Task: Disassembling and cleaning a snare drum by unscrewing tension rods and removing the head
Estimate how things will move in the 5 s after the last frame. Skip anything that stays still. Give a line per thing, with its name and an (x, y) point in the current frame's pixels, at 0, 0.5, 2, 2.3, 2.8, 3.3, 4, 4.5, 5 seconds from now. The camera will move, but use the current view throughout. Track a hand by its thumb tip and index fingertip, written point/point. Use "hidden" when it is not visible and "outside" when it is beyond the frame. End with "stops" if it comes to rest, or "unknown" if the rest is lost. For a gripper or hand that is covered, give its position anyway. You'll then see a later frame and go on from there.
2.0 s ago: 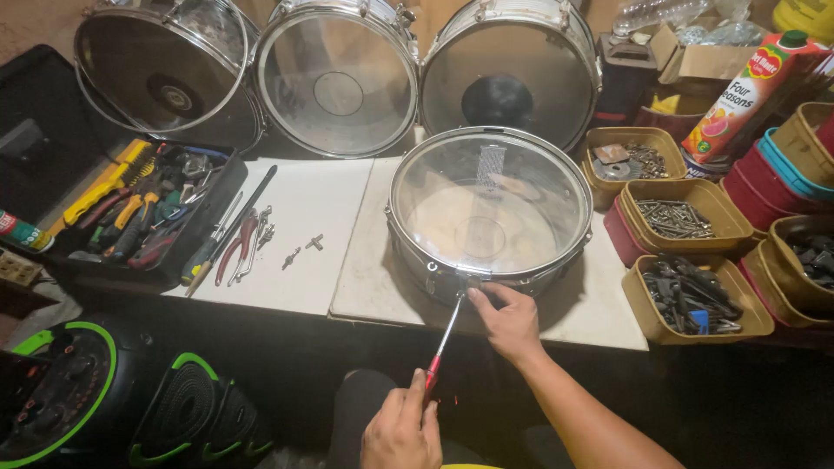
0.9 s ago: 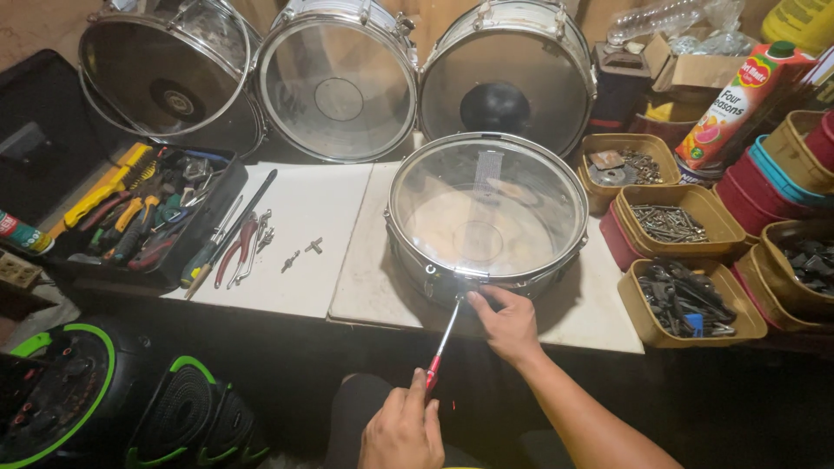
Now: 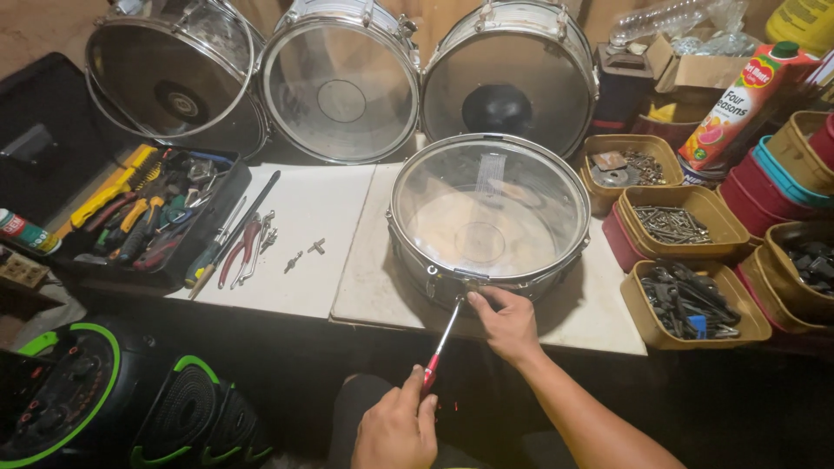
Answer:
left hand: (432, 401)/(419, 365) (432, 403)/(424, 375) (425, 406)/(417, 379) (424, 404)/(415, 379) (429, 404)/(420, 370) (429, 403)/(420, 370) (430, 404)/(421, 371) (423, 389)/(428, 384) (432, 404)/(428, 390)

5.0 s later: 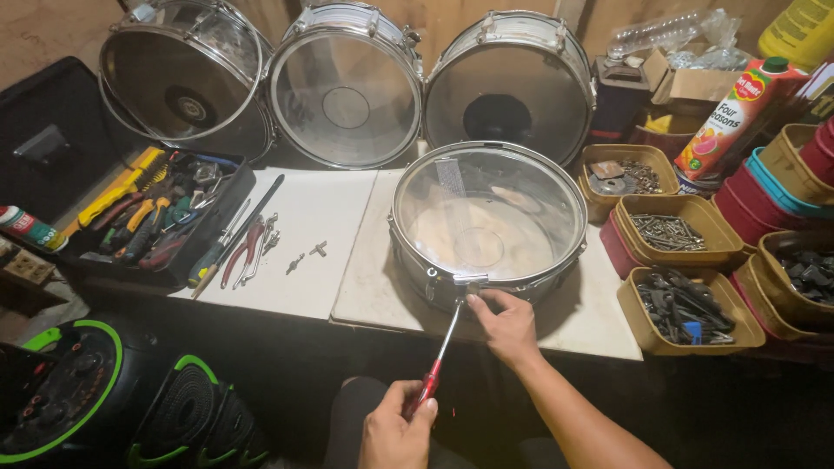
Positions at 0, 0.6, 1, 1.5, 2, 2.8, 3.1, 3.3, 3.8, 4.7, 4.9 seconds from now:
left hand: (429, 405)/(426, 391) (425, 395)/(429, 396) (426, 398)/(429, 396) (427, 400)/(428, 396) (430, 398)/(434, 400) (422, 393)/(433, 400) (433, 419)/(426, 392) (433, 418)/(430, 390) (428, 414)/(425, 381) (427, 399)/(437, 367) (426, 403)/(436, 366)

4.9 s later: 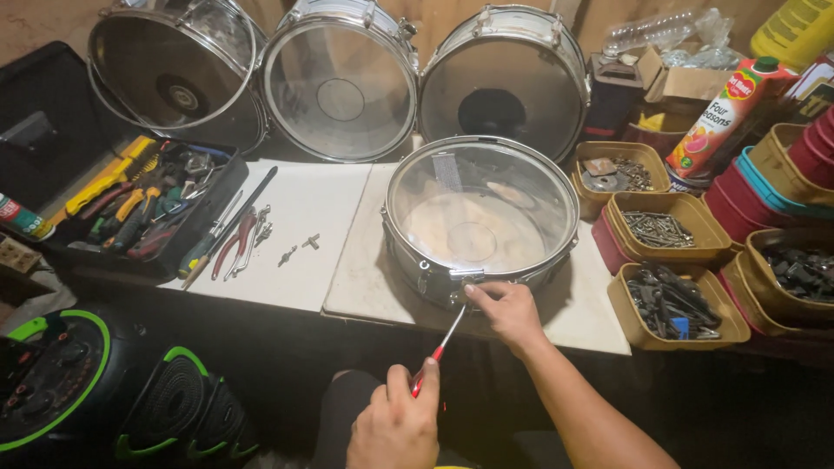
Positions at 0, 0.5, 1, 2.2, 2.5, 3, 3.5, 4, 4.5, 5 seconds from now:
red-handled screwdriver: (438, 353) (438, 352) (440, 354) (442, 359) (453, 363) (453, 364) (452, 361) (451, 359) (457, 361) (450, 365)
left hand: (417, 394)/(427, 358) (417, 387)/(427, 358) (416, 379)/(430, 364) (424, 395)/(433, 364) (432, 397)/(445, 369) (452, 408)/(456, 371) (454, 421)/(453, 367) (457, 410)/(452, 363) (456, 419)/(458, 364) (448, 425)/(451, 371)
right hand: (467, 288)/(465, 295) (464, 288)/(463, 295) (466, 289)/(465, 295) (461, 290)/(465, 296) (468, 291)/(469, 297) (463, 292)/(470, 298) (461, 291)/(470, 296) (460, 291)/(468, 294) (459, 297)/(471, 296) (453, 302)/(460, 297)

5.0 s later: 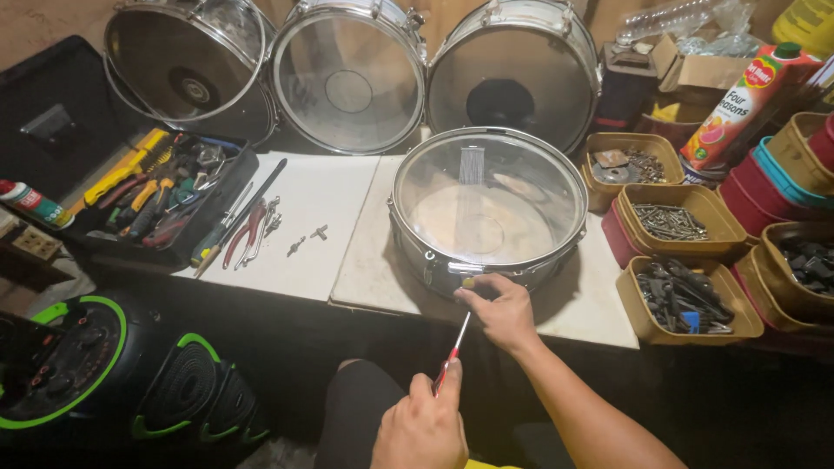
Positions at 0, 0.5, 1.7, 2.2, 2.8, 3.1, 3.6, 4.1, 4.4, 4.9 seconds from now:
left hand: (451, 413)/(454, 360) (446, 411)/(451, 362) (447, 410)/(450, 365) (447, 403)/(454, 363) (448, 406)/(451, 357) (452, 403)/(452, 358) (450, 408)/(454, 360) (450, 405)/(454, 360) (452, 401)/(452, 360) (450, 393)/(450, 364)
right hand: (458, 292)/(465, 287) (460, 289)/(470, 295) (464, 282)/(472, 294) (465, 283)/(469, 291) (464, 280)/(473, 292) (465, 280)/(474, 292) (460, 278)/(473, 292) (462, 275)/(479, 296) stops

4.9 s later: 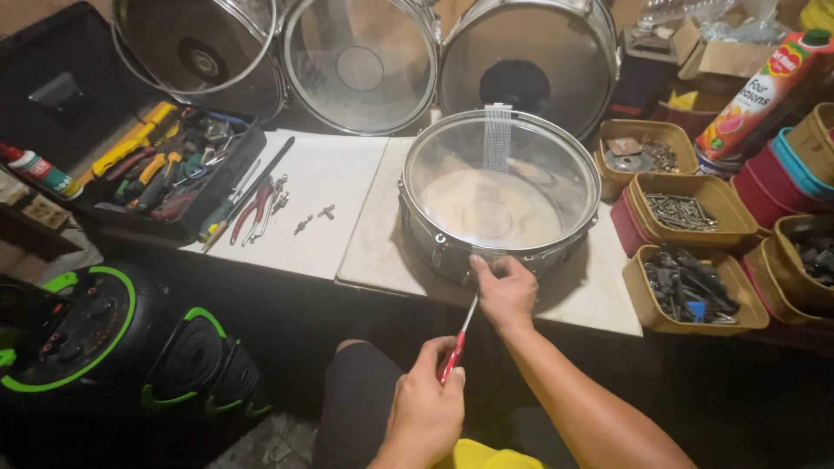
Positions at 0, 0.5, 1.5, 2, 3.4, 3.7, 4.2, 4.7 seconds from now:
left hand: (457, 372)/(457, 345) (463, 374)/(453, 370) (463, 368)/(460, 373) (474, 368)/(458, 373) (447, 367)/(439, 359) (467, 372)/(445, 358) (449, 358)/(448, 367) (452, 369)/(448, 361)

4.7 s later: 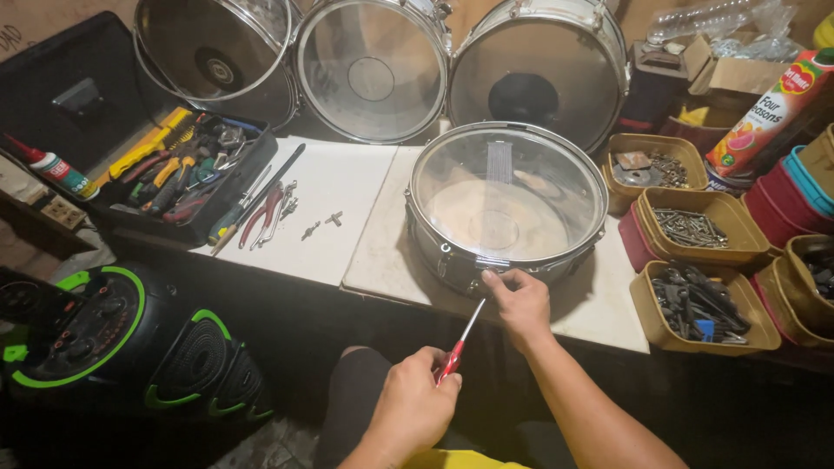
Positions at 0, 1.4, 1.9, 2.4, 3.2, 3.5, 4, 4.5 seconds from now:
red-handled screwdriver: (459, 347) (466, 352) (466, 350) (432, 347) (452, 283) (473, 288) (453, 290) (457, 293)
left hand: (455, 377)/(452, 368) (473, 360)/(460, 375) (478, 364)/(462, 367) (437, 369)/(429, 368) (468, 302)/(462, 283) (480, 307)/(481, 289) (480, 298)/(473, 309) (483, 303)/(477, 312)
right hand: (485, 272)/(490, 288) (486, 274)/(491, 289) (487, 273)/(492, 290) (498, 270)/(494, 279) (492, 263)/(491, 273) (493, 275)/(495, 276) (490, 285)/(498, 272) (501, 279)/(501, 267)

